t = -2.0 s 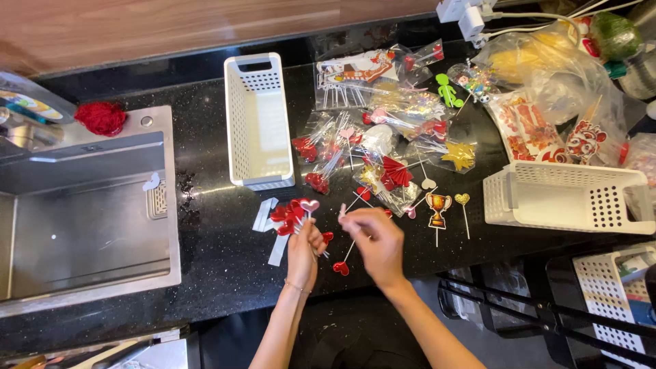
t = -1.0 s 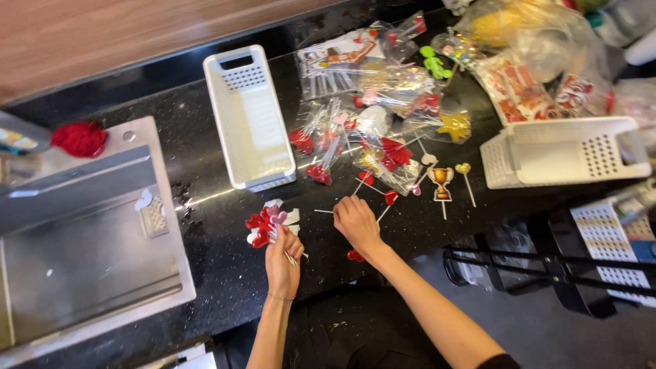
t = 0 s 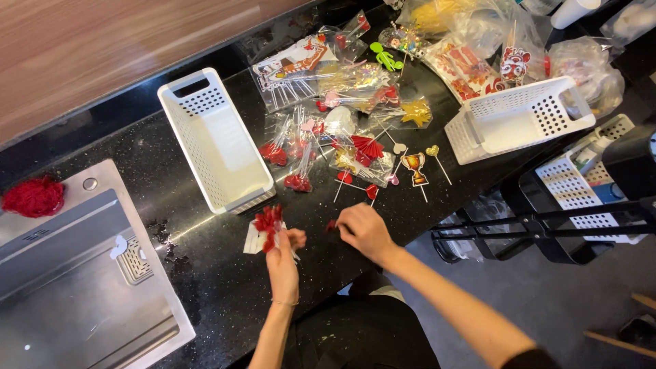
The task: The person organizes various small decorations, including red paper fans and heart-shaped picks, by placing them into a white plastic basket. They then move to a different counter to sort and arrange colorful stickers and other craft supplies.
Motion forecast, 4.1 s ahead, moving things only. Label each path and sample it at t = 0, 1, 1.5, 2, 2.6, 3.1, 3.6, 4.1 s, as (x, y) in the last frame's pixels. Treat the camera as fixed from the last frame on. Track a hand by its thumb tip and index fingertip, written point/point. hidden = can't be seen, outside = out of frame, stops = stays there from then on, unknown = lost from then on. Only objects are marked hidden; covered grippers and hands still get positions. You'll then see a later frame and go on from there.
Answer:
bunch of red heart picks: (270, 225) (322, 207) (291, 199) (292, 191) (295, 188) (300, 194) (268, 223) (290, 199)
red heart pick: (333, 225) (344, 198) hidden hidden hidden hidden hidden hidden
red heart pick: (344, 177) (344, 177) (343, 175) (340, 164) (330, 161) hidden hidden hidden
left hand: (282, 234)/(300, 235) (332, 213)/(336, 229) (294, 210)/(308, 213) (305, 200)/(314, 198) (309, 188)/(306, 167) (326, 199)/(316, 196) (281, 218)/(291, 212) (304, 201)/(321, 203)
right hand: (340, 223)/(340, 223) (351, 223)/(347, 212) (333, 192)/(326, 187) (371, 172)/(370, 167) (368, 181)/(363, 173) (363, 177)/(360, 174) (333, 218)/(331, 214) (326, 210)/(319, 208)

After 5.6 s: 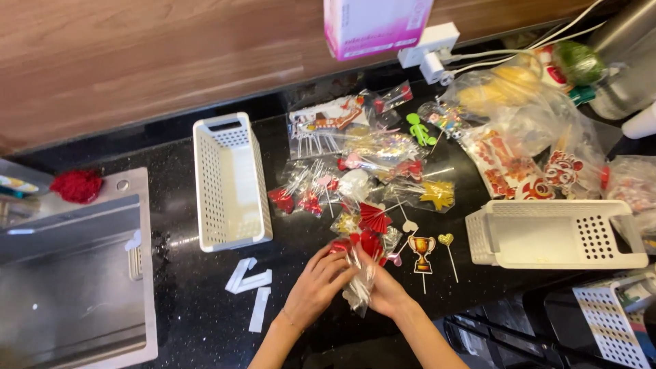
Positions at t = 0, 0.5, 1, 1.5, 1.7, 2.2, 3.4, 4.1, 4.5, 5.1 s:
bunch of red heart picks: (367, 249) (383, 226) (392, 228) (407, 232) (385, 239) (382, 219) (364, 249) (396, 218) (394, 221) (431, 228)
clear bag of red heart picks: (351, 269) (341, 243) (339, 241) (342, 242) (324, 250) (347, 287) (339, 252) hidden hidden hidden
pink heart pick: (325, 180) (325, 180) (325, 180) (325, 180) (325, 180) (325, 180) (325, 180) (323, 184) (375, 203) (411, 207)
left hand: (346, 276)/(356, 268) (336, 265)/(333, 264) (312, 253)/(314, 252) (329, 262)/(332, 271) (311, 249)/(301, 241) (323, 238)/(324, 237) (359, 279)/(361, 270) (330, 201)/(324, 202) (365, 233)/(367, 225) (370, 173)/(367, 160)
right hand: (356, 246)/(341, 257) (369, 227)/(350, 226) (368, 225)/(370, 237) (380, 228)/(370, 237) (363, 237)/(363, 229) (348, 232)/(348, 230) (377, 243)/(347, 255) (383, 229)/(383, 226) (371, 225)/(370, 222) (412, 221)/(403, 217)

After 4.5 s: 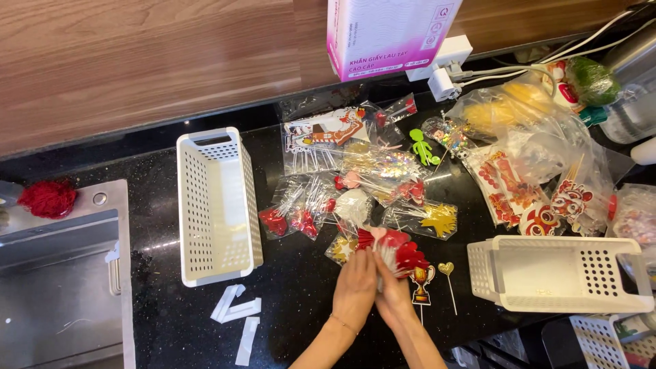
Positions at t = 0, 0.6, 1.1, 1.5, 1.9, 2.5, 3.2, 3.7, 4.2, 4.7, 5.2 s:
bunch of red heart picks: (398, 253) (436, 262) (455, 265) (442, 288) (465, 317) (425, 242) (466, 267) (450, 280) (452, 302) (472, 321) (504, 342)
clear bag of red and pink heart picks: (406, 192) (406, 192) (406, 192) (406, 192) (420, 187) (358, 202) (424, 223) (386, 252) (382, 294) (417, 323) (435, 316)
pink heart pick: (378, 234) (418, 237) (440, 244) hidden hidden hidden hidden hidden hidden hidden hidden
clear bag of gold picks: hidden hidden hidden hidden (408, 164) (379, 214) (369, 218) (354, 231) stops
small red heart pick: hidden hidden hidden hidden hidden hidden (417, 255) (417, 255) (417, 255) (417, 255) (411, 242)
left hand: (366, 265)/(369, 257) (371, 191)/(369, 178) (368, 221)/(368, 198) (427, 235)/(430, 238) (423, 198)/(417, 177) (356, 218)/(351, 216) (360, 240)/(340, 216) (375, 276)/(419, 262) (383, 281)/(386, 277) (418, 319)/(421, 319) (417, 246)/(412, 243)
right hand: (374, 258)/(372, 251) (417, 256)/(406, 247) (429, 262)/(427, 253) (422, 293)/(418, 294) (447, 315)/(440, 305) (393, 241)/(395, 239) (438, 260)/(435, 266) (415, 296)/(418, 288) (410, 308)/(417, 298) (428, 321)/(432, 298) (461, 327)/(468, 324)

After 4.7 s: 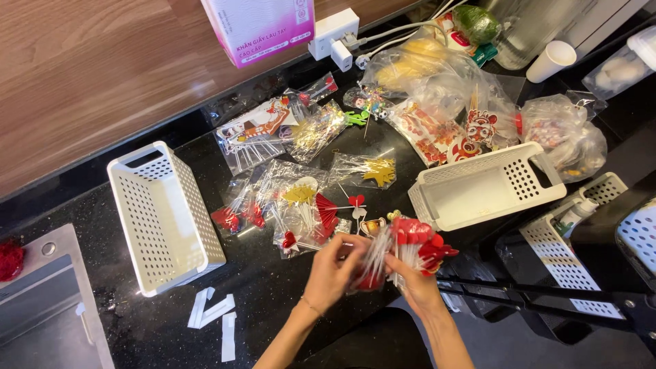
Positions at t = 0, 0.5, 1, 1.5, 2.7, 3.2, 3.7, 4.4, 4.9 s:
bunch of red heart picks: (418, 244) (448, 252) (416, 236) (400, 240) (387, 237) (382, 237) (384, 240) (392, 234) (387, 235)
clear bag of red and pink heart picks: (373, 261) (393, 253) (367, 250) (355, 252) (341, 255) (335, 256) (329, 256) (337, 253) (337, 259)
small red heart pick: (357, 201) (354, 195) (322, 249) hidden (330, 264) (326, 268) (314, 247) (324, 260) hidden
left hand: (362, 250)/(366, 249) (362, 198)/(357, 197) (319, 237)/(329, 231) (282, 237)/(282, 216) (333, 252)/(334, 247) (324, 250)/(326, 252) (316, 223)/(322, 229) (333, 248)/(333, 243) (330, 258)/(333, 255)
right hand: (382, 257)/(382, 237) (412, 252)/(417, 249) (382, 246)/(388, 233) (367, 246)/(372, 238) (362, 244)/(372, 241) (355, 246)/(373, 229) (341, 251)/(348, 250) (355, 247)/(360, 244) (350, 245)/(356, 245)

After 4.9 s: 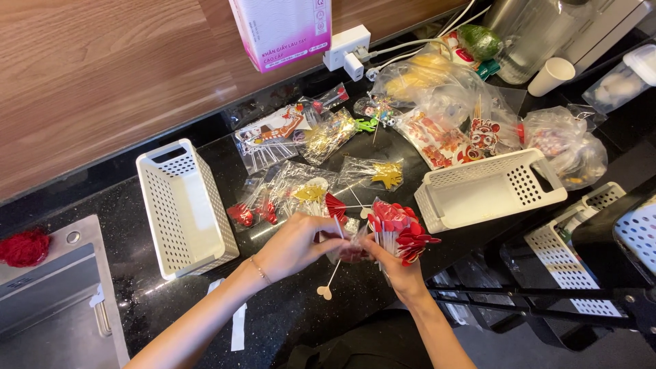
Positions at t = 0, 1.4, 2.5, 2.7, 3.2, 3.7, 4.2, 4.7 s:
bunch of red heart picks: (398, 230) (397, 238) (410, 224) (403, 221) (421, 222) (427, 223) (414, 224) (407, 222)
clear bag of red and pink heart picks: (352, 248) (348, 258) (365, 240) (359, 237) (371, 234) (377, 229) (365, 232) (366, 235)
small red heart pick: hidden hidden hidden (300, 195) (353, 161) (367, 189) (364, 234) hidden
left hand: (345, 246)/(348, 243) (336, 265)/(331, 256) (294, 210)/(286, 203) (274, 191)/(271, 183) (333, 154)/(330, 151) (347, 177)/(348, 172) (352, 218)/(359, 211) (360, 231)/(364, 219)
right hand: (363, 239)/(368, 239) (363, 251)/(369, 252) (377, 231)/(385, 225) (371, 229)/(377, 224) (385, 226)/(391, 223) (389, 220)/(396, 217) (377, 225)/(381, 224) (369, 225)/(376, 225)

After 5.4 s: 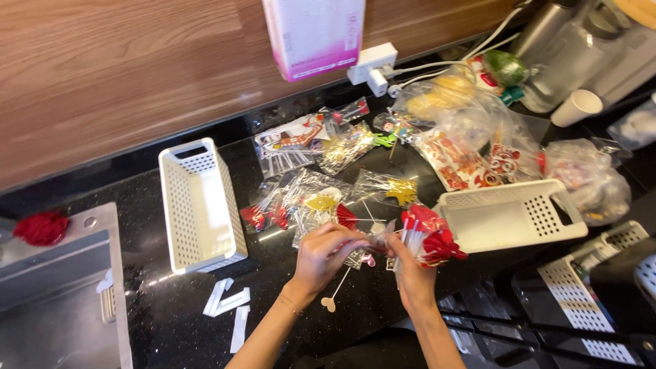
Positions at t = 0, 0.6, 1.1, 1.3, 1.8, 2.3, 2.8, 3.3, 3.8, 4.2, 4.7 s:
bunch of red heart picks: (426, 235) (371, 222) (375, 219) (377, 224) (377, 222) (257, 232) (189, 205) (198, 200) (202, 198) (206, 199) (196, 182)
clear bag of red and pink heart picks: (375, 241) (328, 244) (333, 246) (331, 245) (336, 245) (229, 259) hidden hidden hidden hidden hidden
clear packet of shiny red hearts: (253, 215) (253, 215) (253, 209) (253, 209) (234, 200) (211, 264) (188, 244) (199, 239) (209, 234) hidden hidden
clear packet of shiny red hearts: (280, 214) (280, 214) (280, 214) (280, 214) (280, 214) (280, 214) (280, 214) (280, 214) (277, 196) (185, 160) (200, 170)
white perforated plastic basket: (202, 206) (202, 206) (202, 206) (202, 206) (202, 206) (202, 206) (196, 203) (196, 198) (200, 201) (186, 197) (186, 197)
left hand: (366, 247)/(363, 238) (284, 201)/(281, 192) (279, 214)/(265, 209) (281, 211)/(264, 209) (240, 230)/(224, 216) (218, 269)/(201, 225) (182, 246)/(177, 223) (185, 244)/(178, 228) (190, 246)/(177, 230) (234, 215)/(222, 207) (223, 247)/(221, 242)
right hand: (389, 238)/(393, 237) (344, 237)/(354, 214) (349, 237)/(353, 212) (350, 244)/(356, 219) (352, 241)/(360, 219) (230, 261)/(239, 226) (198, 225)/(203, 213) (194, 236)/(213, 199) (287, 185)/(278, 184) (185, 174)/(197, 158) (189, 185)/(194, 181)

